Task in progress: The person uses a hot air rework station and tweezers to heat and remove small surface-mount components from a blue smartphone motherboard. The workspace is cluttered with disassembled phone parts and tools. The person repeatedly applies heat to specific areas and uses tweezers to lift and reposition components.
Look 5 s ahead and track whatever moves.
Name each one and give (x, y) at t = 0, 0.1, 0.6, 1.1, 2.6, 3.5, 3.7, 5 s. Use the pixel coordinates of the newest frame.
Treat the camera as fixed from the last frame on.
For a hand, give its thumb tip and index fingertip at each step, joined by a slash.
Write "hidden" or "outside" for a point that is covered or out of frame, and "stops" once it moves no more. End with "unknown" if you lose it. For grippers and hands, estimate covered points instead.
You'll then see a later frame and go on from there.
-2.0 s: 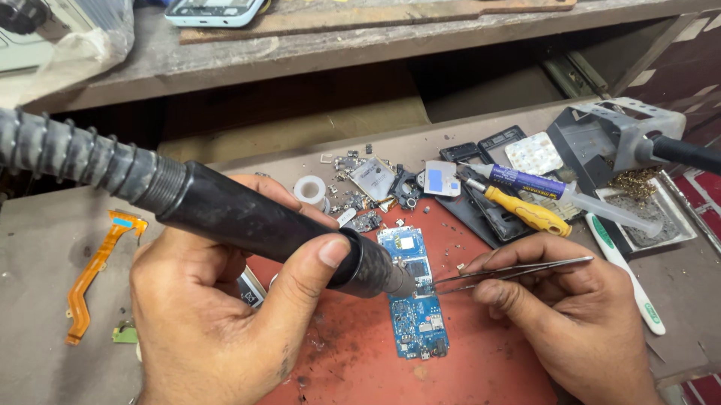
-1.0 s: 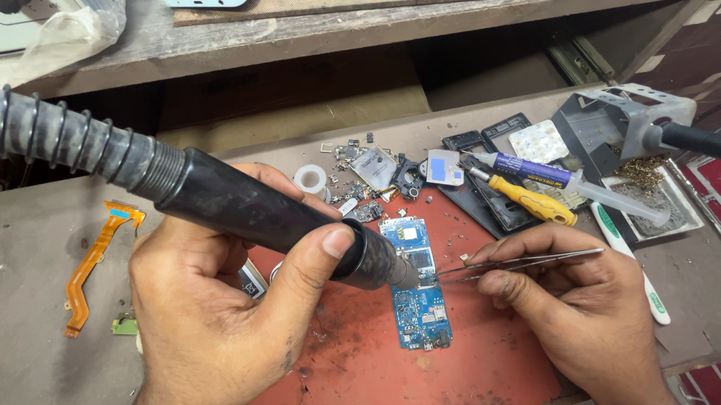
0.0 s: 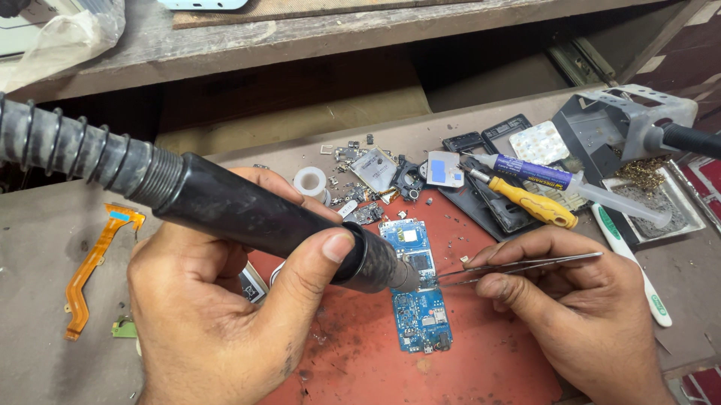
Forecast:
right hand: (490, 280)/(491, 263) (490, 281)/(491, 264) (492, 280)/(493, 264) (492, 280)/(493, 263) (491, 278)/(492, 264) (490, 285)/(493, 268) (490, 285)/(493, 266) (501, 275)/(507, 253)

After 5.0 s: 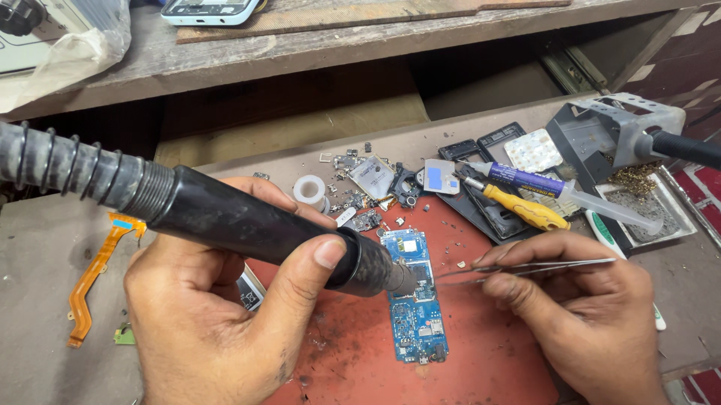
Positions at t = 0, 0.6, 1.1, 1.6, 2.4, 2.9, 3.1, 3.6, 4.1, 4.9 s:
straight metal tweezers: (525, 269) (536, 230) (520, 230) (536, 231) (535, 275) (522, 284) (520, 284) (520, 285) (559, 250) (546, 265)
left hand: (329, 238)/(296, 203) (331, 241)/(303, 207) (331, 242)/(303, 208) (329, 240)/(297, 202) (337, 243)/(301, 202) (337, 242)/(306, 206) (337, 243)/(305, 206) (337, 245)/(309, 211) (337, 244)/(309, 213) (332, 238)/(300, 200)
right hand: (499, 283)/(504, 261) (506, 235)/(512, 217) (491, 234)/(497, 219) (505, 233)/(511, 214) (508, 285)/(517, 262) (491, 297)/(495, 277) (490, 297)/(494, 278) (489, 297)/(494, 279) (529, 254)/(535, 236) (511, 275)/(522, 256)

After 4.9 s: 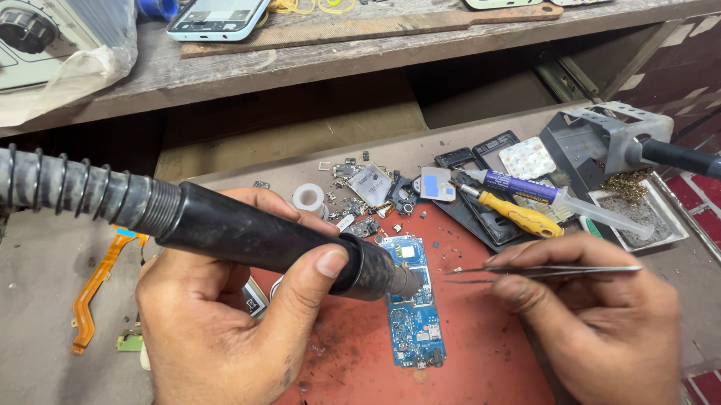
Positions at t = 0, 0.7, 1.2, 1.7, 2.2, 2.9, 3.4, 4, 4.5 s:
straight metal tweezers: (541, 272) (515, 284) (516, 283) (512, 279) (500, 263) stops
right hand: (507, 282)/(517, 263) (483, 297)/(491, 279) (487, 298)/(496, 278) (479, 293)/(489, 269) (477, 281)/(489, 250) (475, 282)/(487, 257) stops

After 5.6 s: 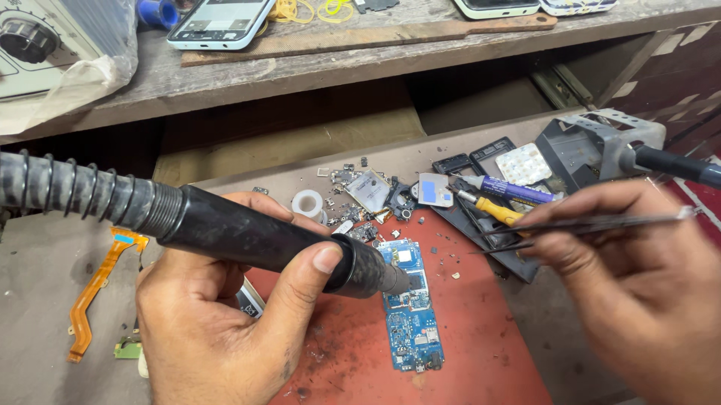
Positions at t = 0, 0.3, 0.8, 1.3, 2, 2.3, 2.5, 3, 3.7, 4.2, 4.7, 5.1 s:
black hot air gun: (246, 235) (253, 225) (265, 226) (288, 221) (302, 215) (274, 208) (265, 207) (249, 213) (118, 238) (51, 243) (19, 268) outside
straight metal tweezers: (586, 228) (517, 191) (461, 204) (468, 229) stops
curved silver tweezers: (342, 228) (342, 228) (342, 228) (342, 228) (342, 228) (342, 228) (342, 228) (342, 228) (342, 228) (308, 268) (305, 265) (305, 255)
flux syringe with purple label: (541, 198) (541, 198) (541, 198) (541, 198) (541, 198) (541, 198) (563, 197) (548, 221) (523, 226) (499, 231) stops
left hand: (326, 248)/(293, 218) (336, 236)/(300, 203) (347, 237)/(309, 197) (350, 215)/(286, 176) (367, 215)/(317, 178) (358, 205)/(309, 171) (349, 206)/(304, 172) (334, 210)/(283, 173) (220, 219)/(139, 192) (182, 237)/(115, 200) (158, 251)/(92, 223) (117, 271)/(41, 246)
right hand: (545, 241)/(563, 215) (513, 222)/(527, 197) (461, 223)/(480, 202) (676, 247)/(657, 228) (564, 208)/(560, 191) (591, 200)/(586, 178) (593, 220)/(581, 183) (557, 256)/(559, 221) (411, 239)/(407, 229) (348, 244)/(340, 235) (357, 249)/(337, 239) (364, 248)/(359, 238)

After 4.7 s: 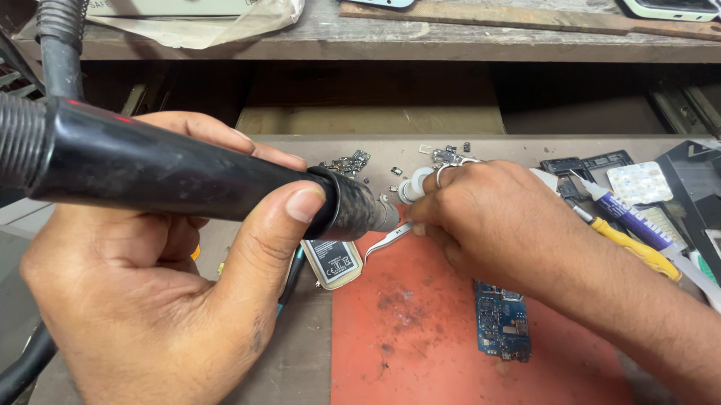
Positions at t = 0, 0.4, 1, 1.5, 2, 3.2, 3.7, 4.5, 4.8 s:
black hot air gun: (186, 174) (131, 190) (236, 183) (354, 173) (369, 184) (380, 188) (373, 188) (370, 192) (371, 194)
curved silver tweezers: (394, 235) (402, 224) (562, 217) (612, 285) (624, 275) (602, 274) (599, 247) (564, 247) (579, 256)
left hand: (299, 185)/(249, 144) (254, 199)/(194, 160) (335, 200)/(290, 157) (440, 204)/(406, 158) (458, 216)/(423, 176) (468, 224)/(432, 185) (467, 220)/(429, 174) (455, 221)/(423, 172) (459, 223)/(431, 183)
right hand: (433, 232)/(412, 220) (443, 231)/(439, 220) (598, 222)/(585, 207) (592, 300)/(588, 279) (609, 276)/(598, 272) (591, 284)/(619, 288) (600, 266)/(578, 233) (561, 267)/(545, 249) (573, 279)/(552, 229)

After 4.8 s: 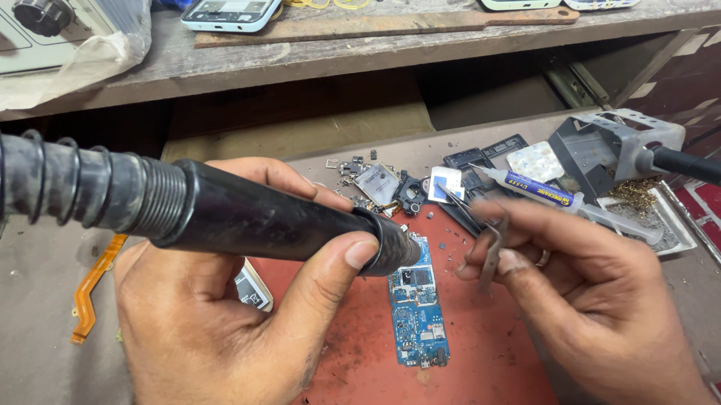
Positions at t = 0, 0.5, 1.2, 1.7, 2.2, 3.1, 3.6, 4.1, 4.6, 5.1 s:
black hot air gun: (248, 216) (262, 219) (261, 222) (260, 224) (261, 229) (257, 218) (254, 223) (250, 221) (250, 223) (242, 213)
curved silver tweezers: (493, 250) (496, 266) (489, 275) (486, 272) (480, 265) (514, 256) (498, 241) (506, 232) (485, 256) (462, 274)
left hand: (356, 234)/(319, 194) (369, 238)/(328, 201) (367, 242)/(326, 202) (363, 243)/(323, 200) (365, 246)/(324, 206) (356, 232)/(319, 192) (359, 238)/(326, 202) (352, 234)/(319, 200) (352, 238)/(320, 203) (337, 233)/(309, 193)
right hand: (507, 267)/(482, 218) (511, 280)/(520, 270) (493, 271)/(522, 279) (489, 256)/(527, 282) (487, 252)/(525, 275) (523, 261)/(534, 239) (500, 253)/(509, 220) (517, 260)/(523, 207) (503, 268)/(500, 256) (503, 294)/(479, 280)

